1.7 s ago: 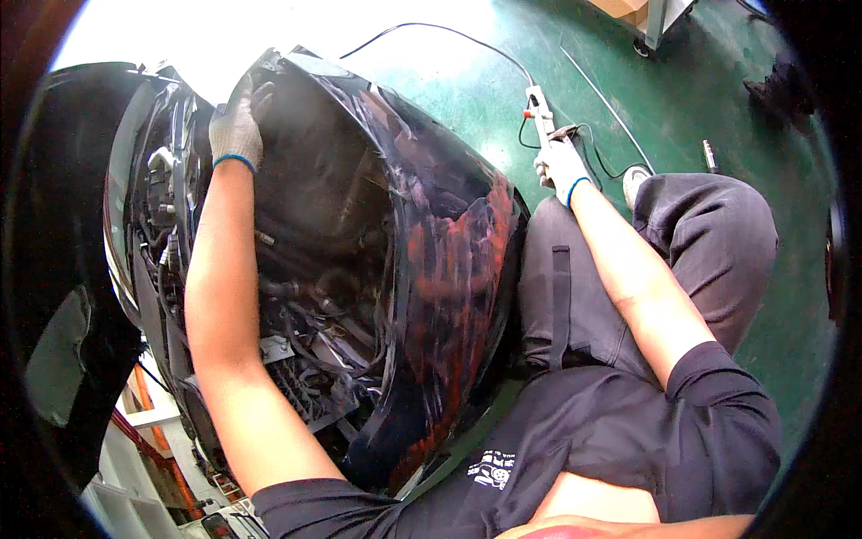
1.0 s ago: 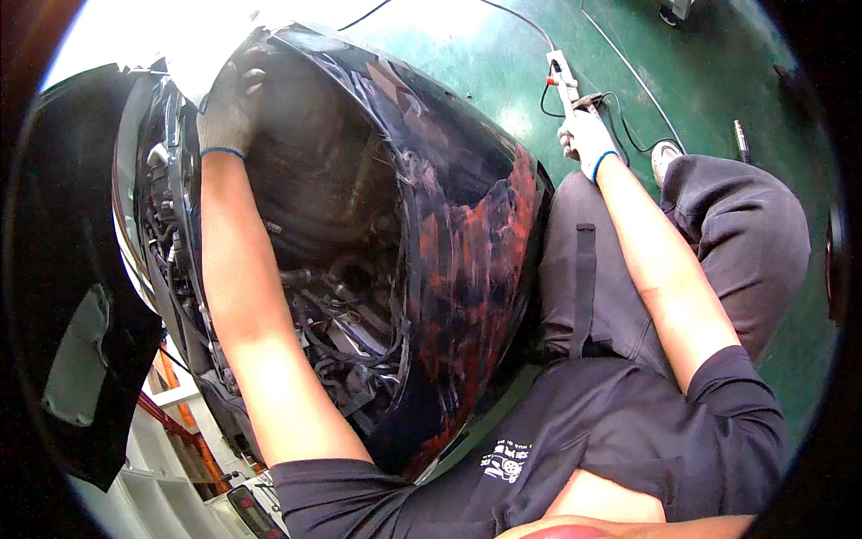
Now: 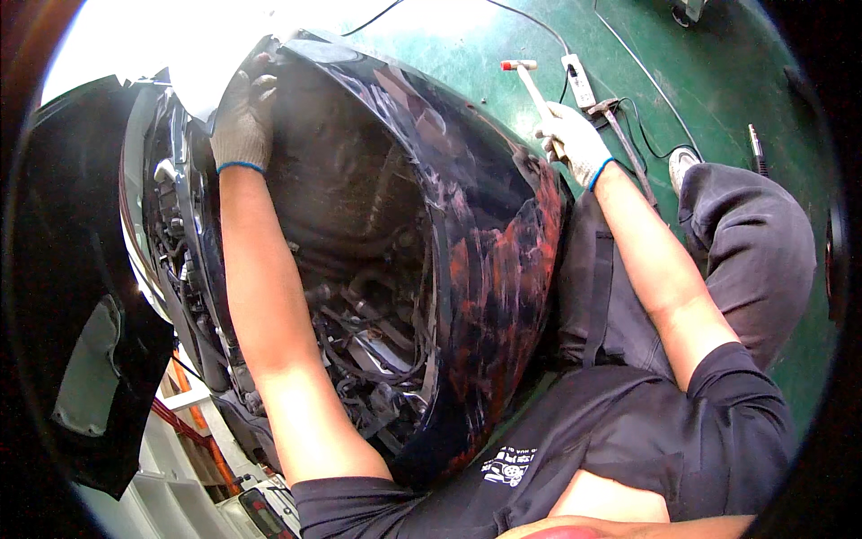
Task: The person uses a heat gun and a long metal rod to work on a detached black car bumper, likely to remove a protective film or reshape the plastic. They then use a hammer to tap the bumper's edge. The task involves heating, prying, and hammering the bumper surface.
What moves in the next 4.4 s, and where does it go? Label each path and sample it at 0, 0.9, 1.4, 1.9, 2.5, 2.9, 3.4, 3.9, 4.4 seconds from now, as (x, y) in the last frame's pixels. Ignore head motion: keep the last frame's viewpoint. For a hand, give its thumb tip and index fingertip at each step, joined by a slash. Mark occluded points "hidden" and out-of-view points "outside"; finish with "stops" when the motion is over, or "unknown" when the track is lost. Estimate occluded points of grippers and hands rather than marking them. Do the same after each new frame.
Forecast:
wooden-handled mallet with red and yellow tips: (540, 102) (558, 130) (553, 99) (554, 116) (560, 113) (562, 119) (565, 127) (534, 65) (343, 55)
left hand: (239, 69)/(253, 55) (255, 68)/(260, 62) (246, 78)/(261, 70) (248, 75)/(253, 68) (251, 75)/(255, 67) (249, 69)/(258, 60) (258, 69)/(266, 58) (255, 71)/(259, 63) (248, 71)/(254, 60)
right hand: (543, 121)/(538, 119) (555, 135)/(555, 136) (551, 136)/(550, 115) (559, 125)/(555, 127) (568, 122)/(560, 123) (563, 125)/(561, 120) (566, 128)/(562, 122) (536, 89)/(535, 69) (372, 104)/(364, 62)

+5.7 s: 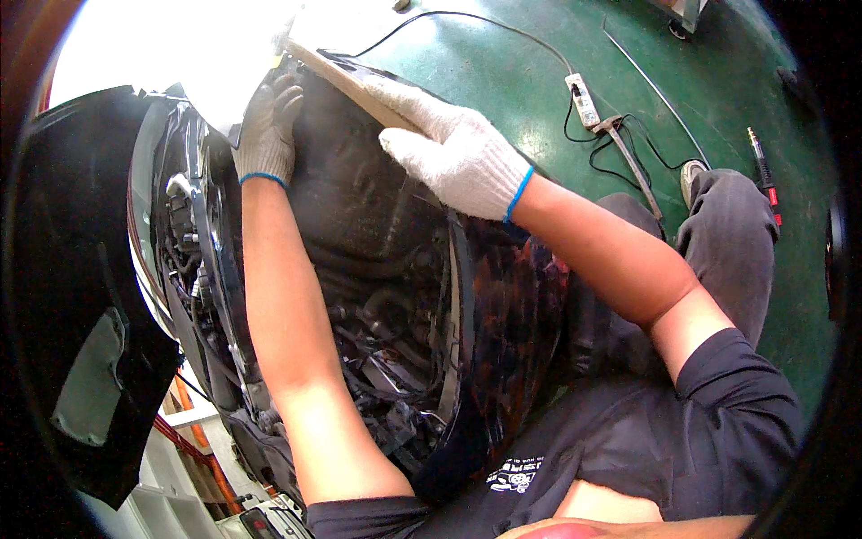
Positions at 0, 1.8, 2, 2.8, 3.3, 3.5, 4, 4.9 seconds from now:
wooden-handled mallet with red and yellow tips: (357, 94) (354, 92) (353, 97) (376, 92) (372, 88) (373, 84) (376, 83) (367, 80)
right hand: (391, 138)/(378, 90) (394, 136)/(383, 85) (399, 147)/(388, 102) (421, 148)/(412, 102) (416, 146)/(405, 103) (418, 151)/(410, 101) (421, 152)/(413, 104) (418, 137)/(405, 92)

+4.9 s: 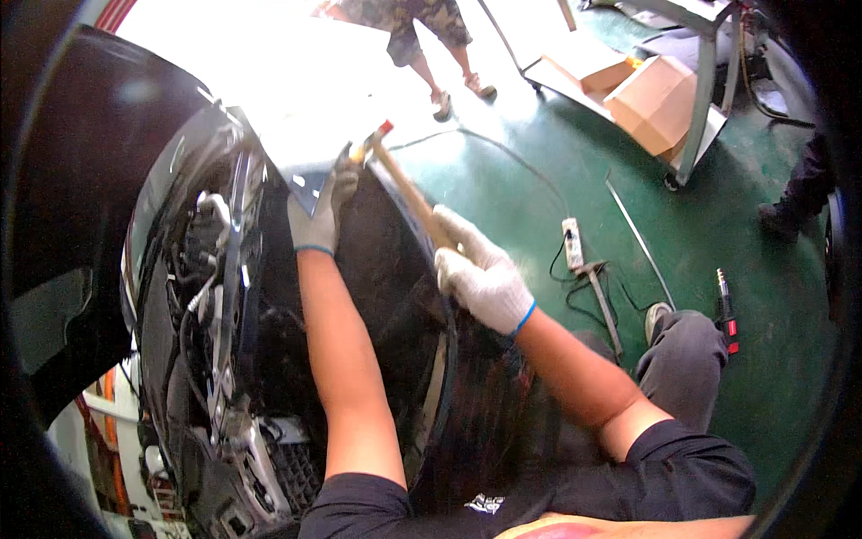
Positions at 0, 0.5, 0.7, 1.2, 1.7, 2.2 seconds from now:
wooden-handled mallet with red and yellow tips: (415, 201) (402, 194) (455, 164) (401, 193) (413, 181) (458, 157)
right hand: (442, 259)/(439, 219) (438, 243)/(431, 200) (465, 221)/(471, 170) (439, 239)/(435, 199) (446, 234)/(440, 198) (455, 226)/(451, 181)

